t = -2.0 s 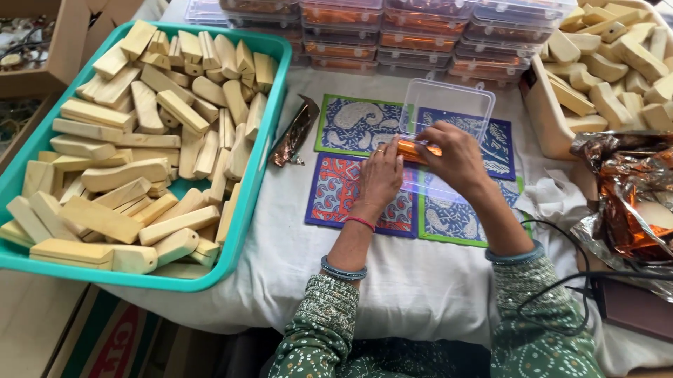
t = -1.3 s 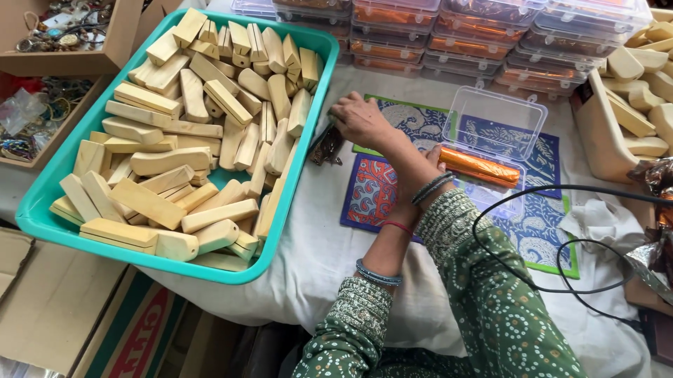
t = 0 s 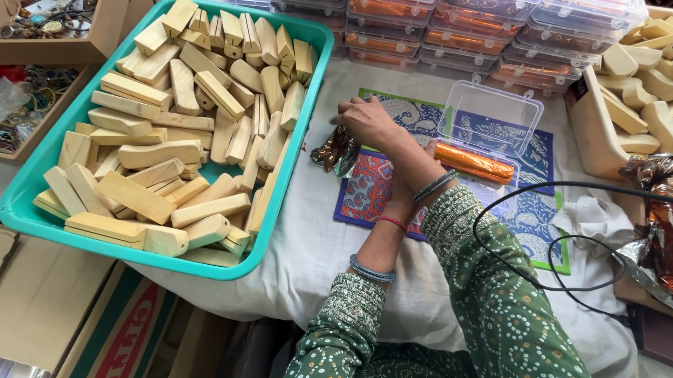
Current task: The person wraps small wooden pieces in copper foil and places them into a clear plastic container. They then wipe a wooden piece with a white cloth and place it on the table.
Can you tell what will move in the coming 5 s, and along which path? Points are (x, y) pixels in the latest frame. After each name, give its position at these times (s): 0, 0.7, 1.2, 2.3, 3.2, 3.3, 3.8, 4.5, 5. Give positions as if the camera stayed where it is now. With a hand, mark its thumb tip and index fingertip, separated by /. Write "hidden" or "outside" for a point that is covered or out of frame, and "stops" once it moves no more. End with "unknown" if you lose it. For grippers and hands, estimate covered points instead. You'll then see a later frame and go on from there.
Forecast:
orange foil-wrapped piece: (472, 162) (469, 162) (470, 163) (503, 170) (480, 165) stops
dark copper foil-wrapped piece: (339, 147) (343, 155) (343, 154) (398, 151) (457, 176) stops
left hand: (437, 161)/(434, 139) (436, 171)/(430, 144) (436, 170)/(427, 154) (427, 172)/(426, 161) (434, 161)/(439, 145) (441, 169)/(446, 153) (431, 176)/(436, 164) (444, 177)/(448, 166) (443, 179)/(446, 167)
right hand: (348, 128)/(334, 121) (363, 138)/(363, 136) (364, 147)/(362, 144) (419, 157)/(426, 142) (465, 192)/(476, 177) (466, 190)/(475, 176) (476, 189)/(481, 171) (472, 195)/(475, 177) (470, 193)/(474, 180)

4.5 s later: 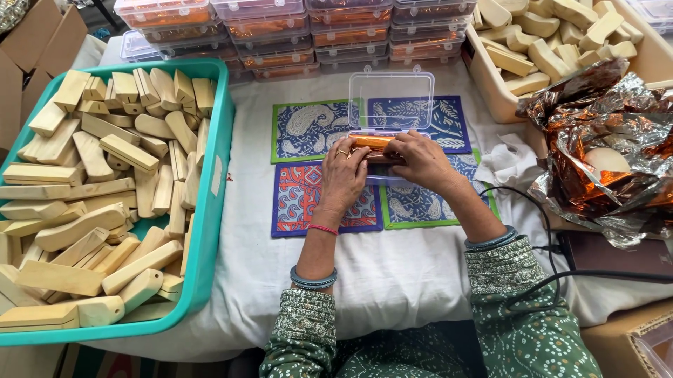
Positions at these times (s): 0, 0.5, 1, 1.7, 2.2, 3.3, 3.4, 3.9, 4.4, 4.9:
clear plastic hinged container: (389, 132) (389, 132) (389, 132) (389, 132) (389, 132) (389, 132) (389, 132) (388, 134) (388, 155) (388, 156)
dark copper foil-wrapped piece: (381, 159) (380, 158) (384, 162) (384, 163) stops
left hand: (365, 162)/(367, 150) (365, 163)/(366, 152) (366, 163)/(363, 149) (364, 162)/(362, 154) (355, 161)/(354, 151) (368, 166)/(363, 158) (368, 166)/(363, 156) (368, 166)/(368, 161) (366, 165)/(365, 156) (324, 146)/(329, 146)
right hand: (394, 170)/(392, 153) (392, 168)/(392, 156) (397, 162)/(396, 150) (390, 171)/(387, 155) (408, 156)/(405, 144) (423, 151)/(424, 144) (416, 163)/(417, 154) (419, 145)/(421, 133) (450, 106)/(436, 120) (418, 157)/(421, 149)

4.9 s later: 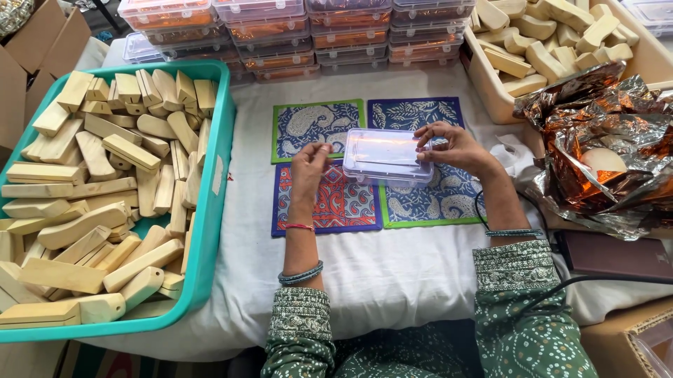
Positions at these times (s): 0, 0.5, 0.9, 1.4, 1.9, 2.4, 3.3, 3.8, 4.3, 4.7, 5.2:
clear plastic hinged container: (388, 156) (387, 157) (385, 157) (386, 155) (385, 157) (376, 143) (365, 135) (367, 131) (373, 128) (362, 131) (363, 127)
orange foil-wrapped piece: (385, 144) (385, 144) (385, 144) (385, 144) (386, 144) (377, 130) (362, 123) (365, 118) (368, 113) (358, 117) (360, 114)
dark copper foil-wrapped piece: (388, 166) (386, 164) (386, 164) (386, 164) (385, 164) (376, 150) (365, 140) (370, 137) (374, 134) (364, 137) (364, 133)
left hand: (324, 146)/(330, 146) (349, 161)/(347, 152) (359, 186)/(355, 159) (362, 188)/(356, 159) (339, 165)/(342, 148) (339, 155)/(335, 142) (328, 140)/(327, 135) (335, 139)/(334, 132) (337, 144)/(330, 131) (325, 147)/(321, 133) (332, 146)/(323, 123)
right hand: (418, 158)/(421, 149) (415, 162)/(415, 149) (412, 162)/(411, 147) (413, 163)/(413, 146) (426, 149)/(427, 140) (410, 143)/(412, 142) (401, 129)/(398, 121) (404, 126)/(403, 118) (412, 129)/(414, 117) (402, 135)/(405, 119) (400, 130)/(403, 114)

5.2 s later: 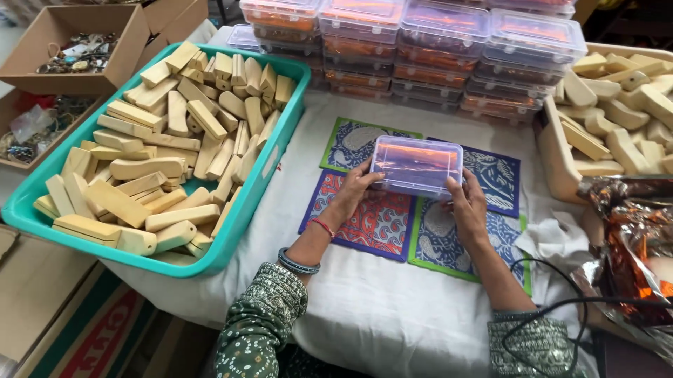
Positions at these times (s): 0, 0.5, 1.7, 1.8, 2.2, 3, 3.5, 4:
clear plastic hinged container: (416, 167) (418, 167) outside outside outside outside outside outside
orange foil-wrapped piece: (417, 154) (419, 154) outside outside outside outside outside outside
dark copper foil-wrapped piece: (415, 172) (417, 172) outside outside outside hidden hidden hidden
left hand: (383, 175)/(380, 152) (384, 177)/(376, 153) outside outside outside outside outside (409, 77)/(413, 65)
right hand: (451, 179)/(458, 167) (450, 182)/(458, 166) (423, 212)/(428, 194) (421, 216)/(425, 199) (415, 222)/(417, 205) (413, 233)/(413, 218) (414, 228)/(414, 214) (415, 209)/(416, 198)

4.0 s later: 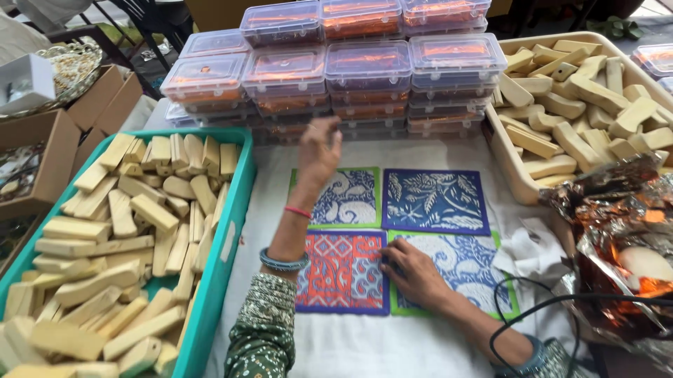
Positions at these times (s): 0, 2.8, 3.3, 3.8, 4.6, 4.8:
white wiping cloth: (531, 251) (531, 251) (531, 251) (531, 251) (526, 236) (444, 205)
left hand: (339, 135)/(339, 123) (389, 246)/(383, 233) (389, 243)/(384, 230) (387, 242)/(384, 230) (387, 233)/(386, 225) (386, 235)/(383, 226)

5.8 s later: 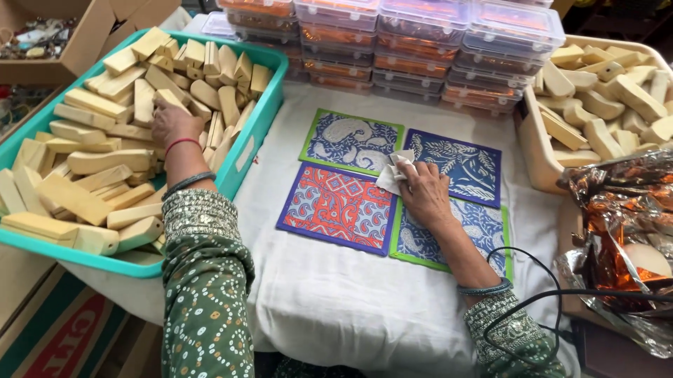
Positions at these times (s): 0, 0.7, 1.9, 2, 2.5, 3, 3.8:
white wiping cloth: (396, 171) (410, 162) (399, 163) (384, 165) (398, 159) (416, 155) (418, 152)
slotted pale wooden block: (172, 105) (372, 118) (383, 166) (390, 163) (390, 180) (396, 183) (394, 176)
left hand: (199, 117)/(149, 96) (373, 127)/(366, 109) (373, 148)/(389, 150) (371, 146)/(399, 156) (381, 150)/(412, 157) (391, 150)/(417, 171) (397, 157)/(409, 169)
right hand: (401, 184)/(401, 163) (417, 169)/(416, 158) (395, 178)/(399, 170) (384, 184)/(388, 169) (396, 183)/(399, 167) (415, 167)/(415, 153) (416, 169)/(416, 153)

